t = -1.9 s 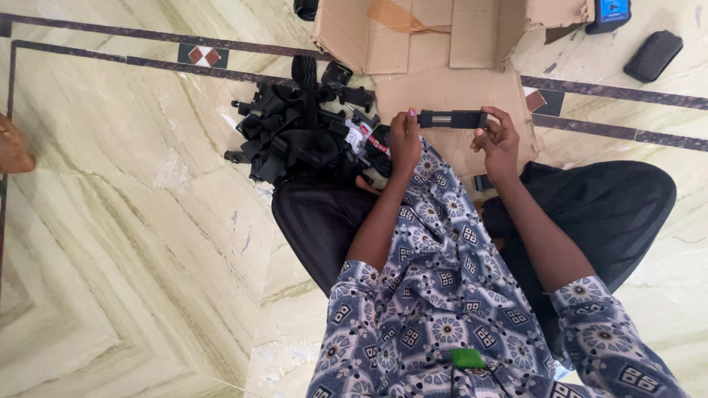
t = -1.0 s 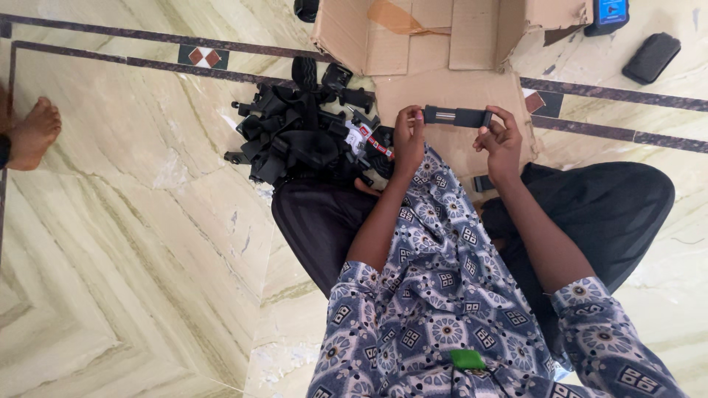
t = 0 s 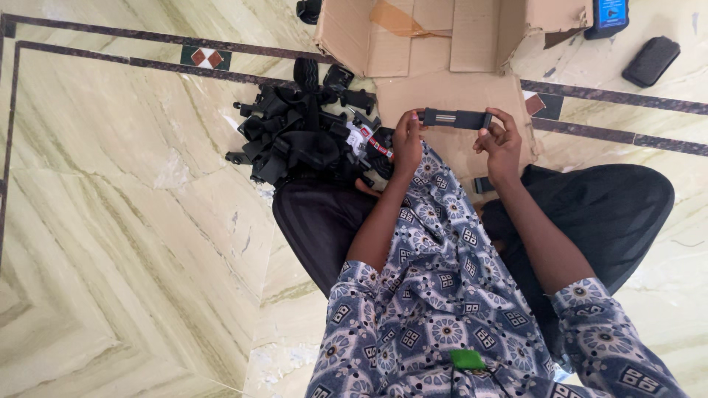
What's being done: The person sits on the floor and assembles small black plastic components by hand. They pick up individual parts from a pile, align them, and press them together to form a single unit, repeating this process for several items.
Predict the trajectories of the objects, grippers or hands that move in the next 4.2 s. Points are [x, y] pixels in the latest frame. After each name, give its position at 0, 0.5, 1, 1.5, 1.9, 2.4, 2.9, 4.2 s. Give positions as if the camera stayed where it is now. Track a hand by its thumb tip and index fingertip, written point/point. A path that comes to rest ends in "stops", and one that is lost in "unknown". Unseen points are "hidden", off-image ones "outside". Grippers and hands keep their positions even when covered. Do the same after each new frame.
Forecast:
left hand: [415, 114]/[425, 111] [398, 112]/[400, 98] [395, 112]/[400, 97] [414, 115]/[410, 99] [416, 115]/[411, 97] [422, 116]/[420, 102] [418, 115]/[416, 113] [418, 118]/[424, 128]

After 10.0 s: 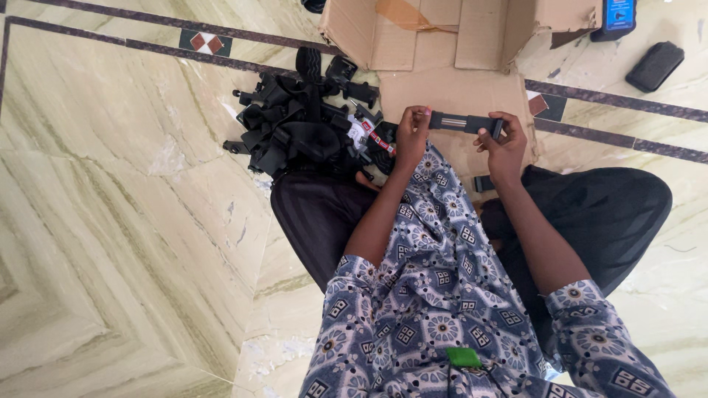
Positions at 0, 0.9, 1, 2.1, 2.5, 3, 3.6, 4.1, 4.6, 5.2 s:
left hand: [429, 112]/[427, 112] [426, 114]/[426, 110] [425, 113]/[426, 113] [422, 108]/[418, 134] [421, 110]/[424, 126] [426, 114]/[425, 112] [427, 111]/[425, 111] [413, 109]/[416, 130] [424, 112]/[422, 106] [420, 111]/[417, 102]
right hand: [480, 131]/[491, 116] [502, 120]/[492, 109] [498, 121]/[491, 110] [494, 121]/[488, 113] [489, 125]/[491, 114] [487, 124]/[491, 113] [491, 124]/[495, 112] [481, 130]/[484, 117] [492, 124]/[495, 113] [491, 125]/[493, 114]

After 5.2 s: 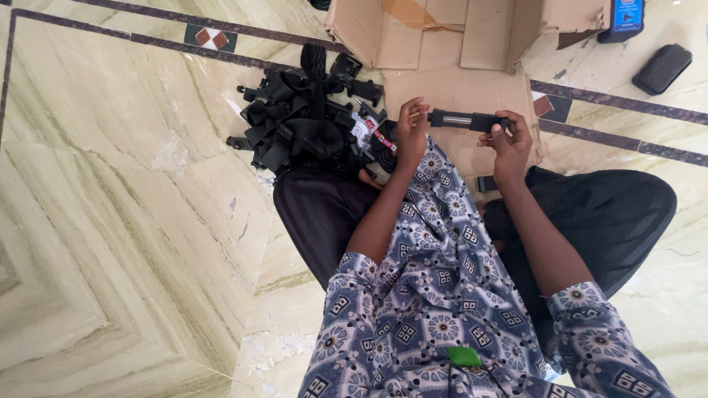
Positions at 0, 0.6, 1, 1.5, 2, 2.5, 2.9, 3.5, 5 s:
black clamp half with metal rods and knob: [449, 118] [443, 124] [443, 132] [447, 144] [435, 115] [443, 113] [442, 120] [438, 119] [444, 121]
left hand: [424, 110]/[421, 102] [427, 111]/[423, 128] [447, 143]/[442, 124] [438, 149]/[442, 137] [440, 118]/[424, 107] [443, 116]/[432, 101] [449, 122]/[439, 102] [442, 117]/[429, 100] [448, 123]/[439, 108]
right hand: [496, 126]/[498, 114] [503, 123]/[505, 113] [502, 123]/[505, 114] [497, 125]/[500, 115] [488, 128]/[500, 115] [478, 133]/[492, 118] [475, 136]/[486, 121] [476, 134]/[489, 119] [485, 130]/[490, 120]

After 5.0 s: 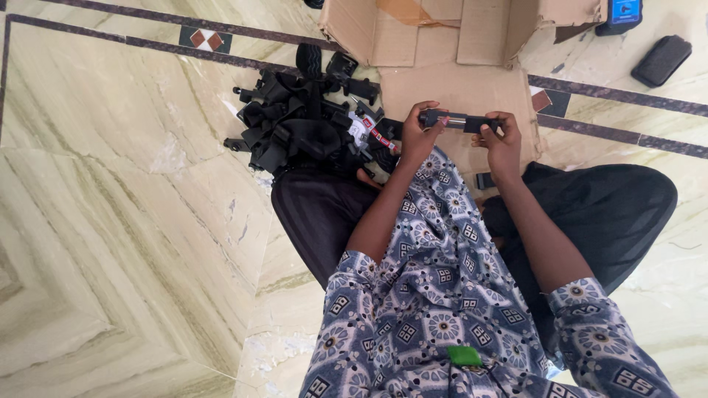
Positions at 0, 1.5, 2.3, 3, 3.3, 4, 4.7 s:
black plastic clamp base half: [482, 125] [475, 130] [477, 130] [477, 123] [477, 121] [474, 126] [465, 143]
left hand: [446, 120]/[437, 105] [458, 129]/[451, 106] [458, 130]/[452, 106] [458, 133]/[450, 106] [457, 129]/[448, 103] [457, 128]/[451, 104] [450, 125]/[443, 100]
right hand: [483, 126]/[489, 117] [478, 128]/[476, 126] [477, 129]/[479, 129] [475, 134]/[479, 128] [477, 130]/[480, 129] [479, 130]/[476, 128] [456, 148]/[459, 143]

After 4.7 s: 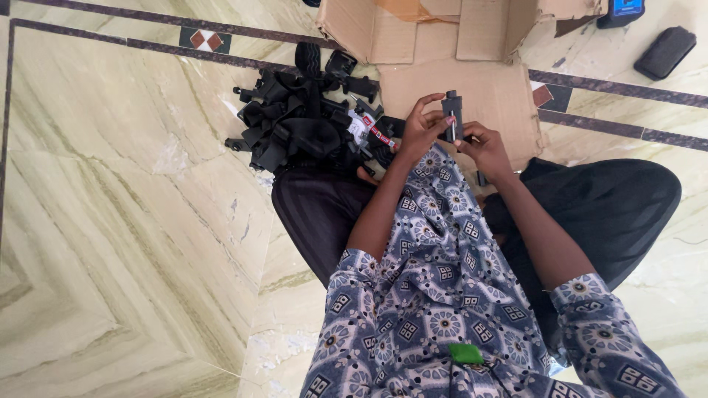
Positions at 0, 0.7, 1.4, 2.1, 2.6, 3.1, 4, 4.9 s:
black clamp half with metal rods and knob: [452, 114] [449, 111] [448, 112] [430, 104] stops
black plastic clamp base half: [465, 139] [475, 132] [474, 126] [478, 119] [480, 116] [474, 121] stops
left hand: [450, 121]/[442, 96] [452, 121]/[441, 99] [452, 122]/[447, 102] [436, 108]/[422, 97] stops
right hand: [456, 144]/[458, 140] [463, 134]/[466, 114] [466, 134]/[467, 117] [469, 133]/[481, 120] [471, 132]/[486, 112] [486, 120]/[494, 110] [478, 127]/[477, 114] [476, 128]/[477, 114]

